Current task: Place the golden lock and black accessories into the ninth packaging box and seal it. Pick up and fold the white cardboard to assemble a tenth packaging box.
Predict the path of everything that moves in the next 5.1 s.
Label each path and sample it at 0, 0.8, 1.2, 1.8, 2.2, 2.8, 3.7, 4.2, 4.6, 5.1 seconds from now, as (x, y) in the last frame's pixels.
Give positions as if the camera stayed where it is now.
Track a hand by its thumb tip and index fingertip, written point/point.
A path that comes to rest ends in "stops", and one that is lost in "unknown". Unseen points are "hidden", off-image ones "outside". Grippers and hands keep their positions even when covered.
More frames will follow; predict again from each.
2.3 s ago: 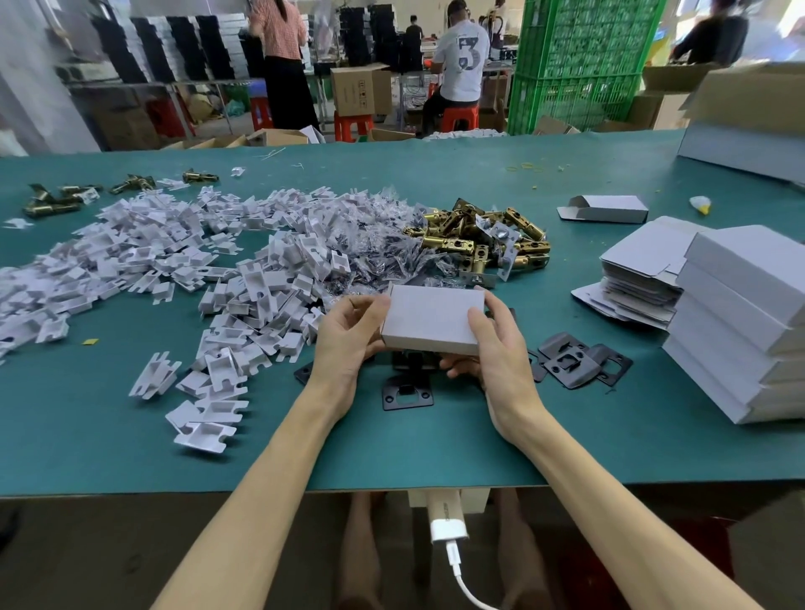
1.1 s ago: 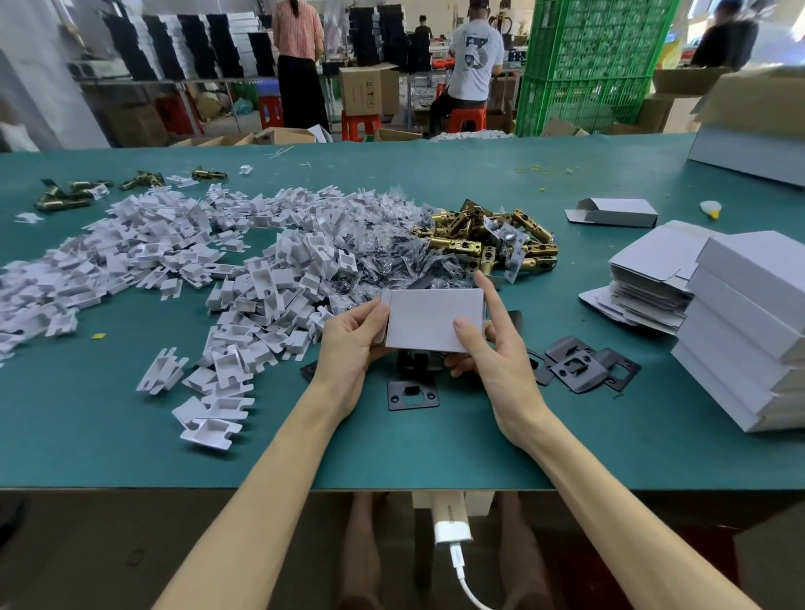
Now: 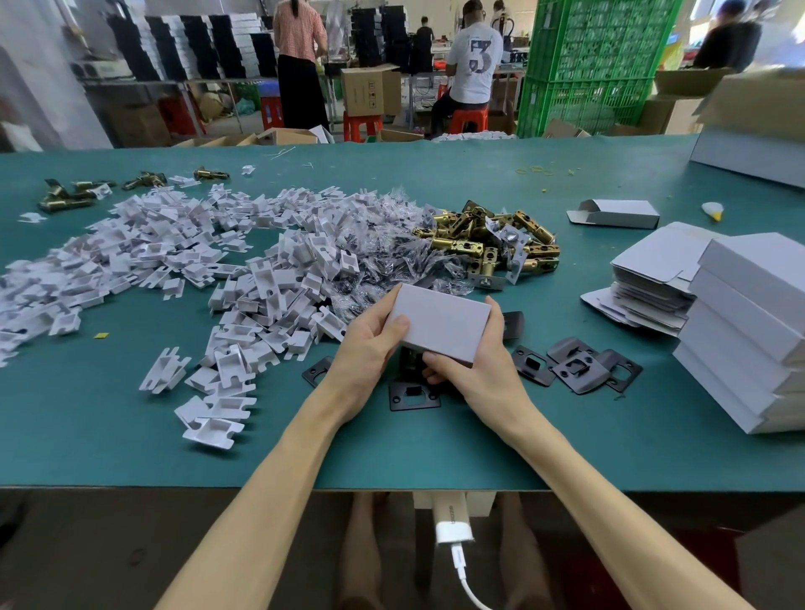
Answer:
closed white packaging box: (439, 323) (449, 324) (459, 324) (463, 341) (642, 353) (720, 396) (732, 376) (762, 386) (763, 377) (763, 377)
stack of closed white boxes: (753, 330) (753, 330) (753, 330) (753, 330) (753, 330) (753, 330) (783, 324) outside outside outside
left hand: (408, 322)/(416, 297) (410, 321)/(414, 292) (416, 318)/(422, 292) (395, 320)/(419, 311) (406, 329)/(421, 321) (410, 337)/(426, 326) stops
right hand: (428, 354)/(481, 293) (424, 355)/(473, 314) (424, 354)/(483, 301) (426, 361)/(475, 321) (598, 357)/(648, 316) (595, 390)/(576, 322) (618, 371)/(612, 329) (633, 366)/(638, 336) (626, 370)/(625, 345) (638, 342)/(635, 321)

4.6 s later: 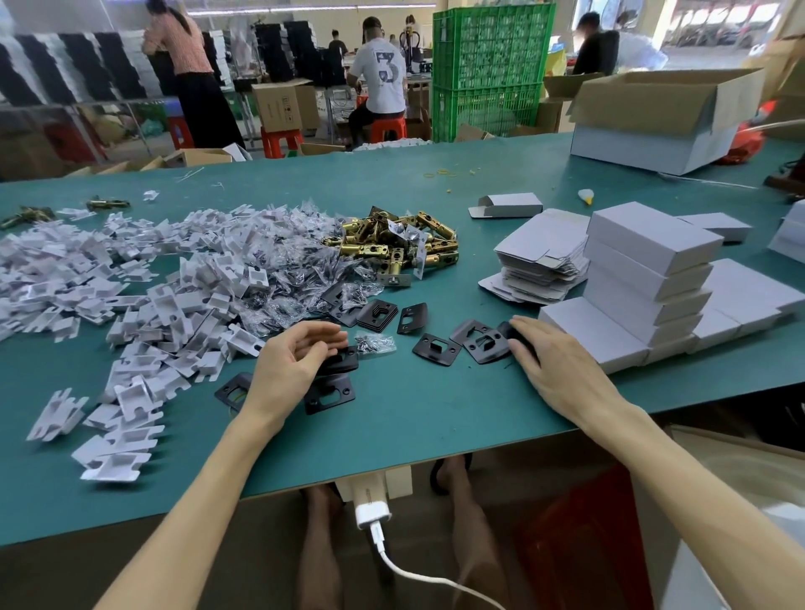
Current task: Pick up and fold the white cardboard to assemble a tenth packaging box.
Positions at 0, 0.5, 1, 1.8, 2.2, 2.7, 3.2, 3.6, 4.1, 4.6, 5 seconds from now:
white folding cardboard box: (547, 239) (547, 239) (547, 228) (353, 290) (309, 318) (297, 325) (290, 335) (288, 342) (287, 348) (287, 346) (292, 343)
left hand: (324, 345)/(340, 331) (321, 345)/(337, 332) (319, 341)/(333, 330) (305, 317)/(323, 321) (297, 310)/(295, 309) (299, 320)/(315, 290) (286, 312)/(302, 295) (288, 325)/(300, 303) (286, 325)/(302, 301) (285, 320)/(308, 305) (274, 300)/(311, 305)
right hand: (513, 341)/(513, 321) (519, 316)/(517, 298) (514, 261)/(523, 251) (423, 301)/(410, 295) (371, 336)/(389, 308) (358, 343)/(378, 307) (342, 346)/(360, 312) (333, 353)/(344, 329) (337, 356)/(359, 363) (341, 352)/(366, 366) (358, 351)/(368, 366)

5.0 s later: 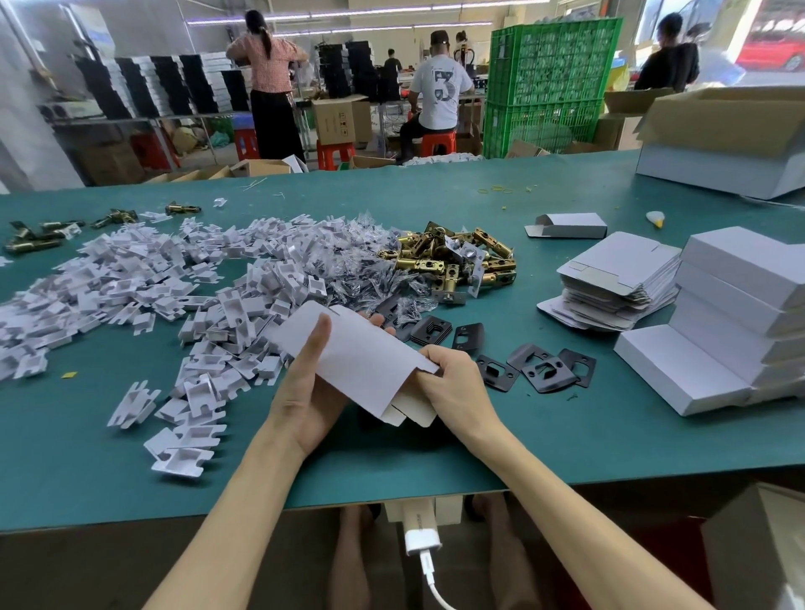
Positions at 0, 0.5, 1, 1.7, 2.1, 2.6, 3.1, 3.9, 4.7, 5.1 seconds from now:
white folding cardboard box: (358, 360) (362, 338) (347, 337) (404, 371) (406, 372) (407, 372) (413, 385) (420, 393) (428, 399) (429, 402)
left hand: (342, 315)/(371, 319) (362, 334)/(395, 329) (352, 327)/(368, 330) (381, 342)/(405, 358) (389, 348)/(401, 361) (392, 346)/(382, 326) (400, 359)/(397, 332) (391, 351)/(369, 315) (394, 356)/(393, 329) (397, 356)/(403, 342)
right hand: (414, 370)/(423, 385) (395, 349)/(411, 391) (420, 331)/(407, 339) (422, 344)/(410, 370) (427, 342)/(413, 372) (425, 339)/(411, 362) (419, 343)/(419, 316) (424, 347)/(417, 340) stops

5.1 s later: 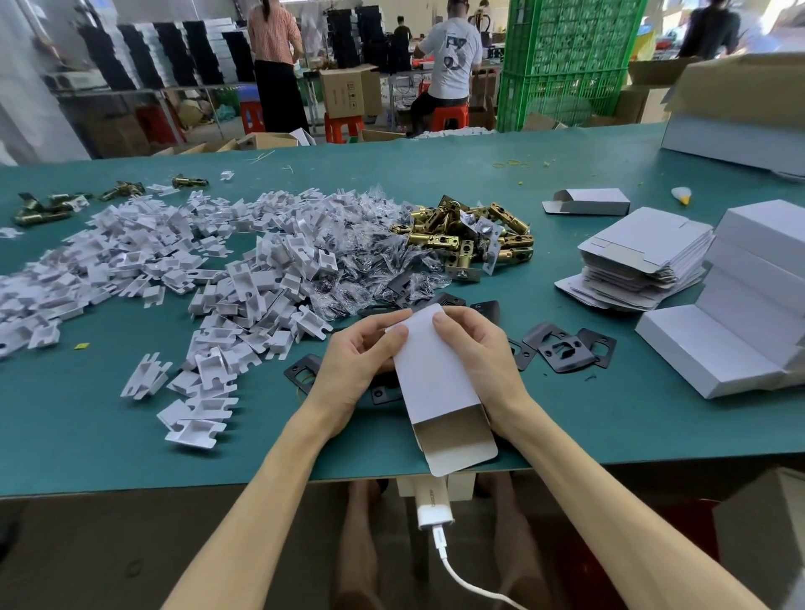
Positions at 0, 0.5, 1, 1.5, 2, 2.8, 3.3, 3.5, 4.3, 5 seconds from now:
white folding cardboard box: (436, 375) (418, 350) (411, 303) (431, 306) (433, 316) (428, 315) (420, 321) (427, 316) (432, 311) (428, 323)
left hand: (405, 328)/(411, 314) (376, 307)/(384, 310) (365, 310)/(368, 294) (386, 327)/(381, 300) (362, 311)/(378, 296) (361, 311)/(379, 295) (350, 311)/(355, 312) (355, 312)/(364, 298) (369, 318)/(374, 286) (424, 354)/(384, 278)
right hand: (436, 316)/(429, 317) (440, 300)/(433, 307) (449, 306)/(448, 303) (500, 281)/(457, 294) (459, 310)/(466, 300) (453, 315)/(447, 316) (440, 324)/(436, 321) (445, 320)/(440, 317) stops

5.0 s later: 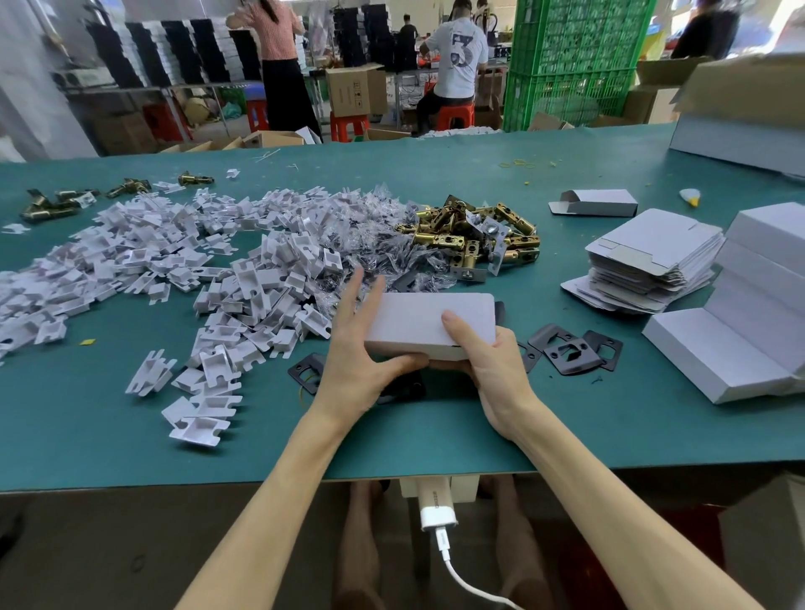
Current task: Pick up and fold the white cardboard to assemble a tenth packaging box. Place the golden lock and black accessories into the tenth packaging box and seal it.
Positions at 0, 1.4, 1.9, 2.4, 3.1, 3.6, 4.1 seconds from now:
white folding cardboard box: (429, 325) (393, 260) (392, 265) (401, 266) (450, 310) (458, 312) (457, 317)
golden lock latch: (469, 257) (469, 257) (470, 255) (470, 253) (497, 216) (526, 174) (463, 248)
left hand: (425, 356)/(385, 278) (398, 276)/(399, 271) (394, 277)/(398, 274) (405, 283)/(409, 277) (437, 332)/(460, 308) (444, 336)/(461, 305) (447, 339)/(460, 301)
right hand: (444, 316)/(439, 321) (445, 312)/(434, 306) (451, 247)/(454, 254) (456, 270)/(457, 272) (465, 270)/(471, 284) (512, 169)/(525, 163) (447, 250)/(463, 214)

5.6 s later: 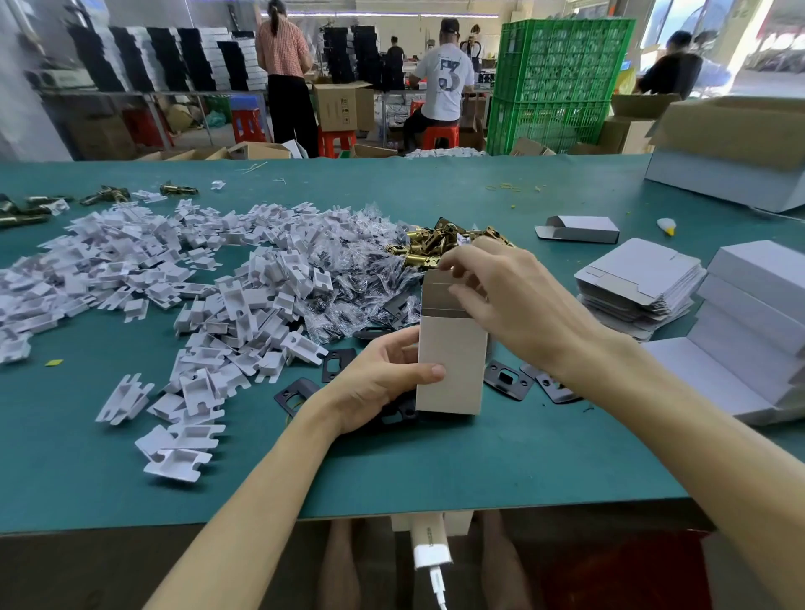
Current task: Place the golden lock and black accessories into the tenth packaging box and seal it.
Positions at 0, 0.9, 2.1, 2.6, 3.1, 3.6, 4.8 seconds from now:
white folding cardboard box: (452, 352) (455, 355) hidden hidden (446, 326) (435, 332) (413, 328)
small white plastic insert: hidden hidden hidden hidden (350, 282) (445, 255) hidden
right hand: (455, 279)/(442, 266) (482, 384)/(501, 379) (306, 349)/(305, 339) (298, 336)/(304, 332) (343, 281)/(329, 269) (445, 262)/(442, 245) (475, 290)/(482, 291)

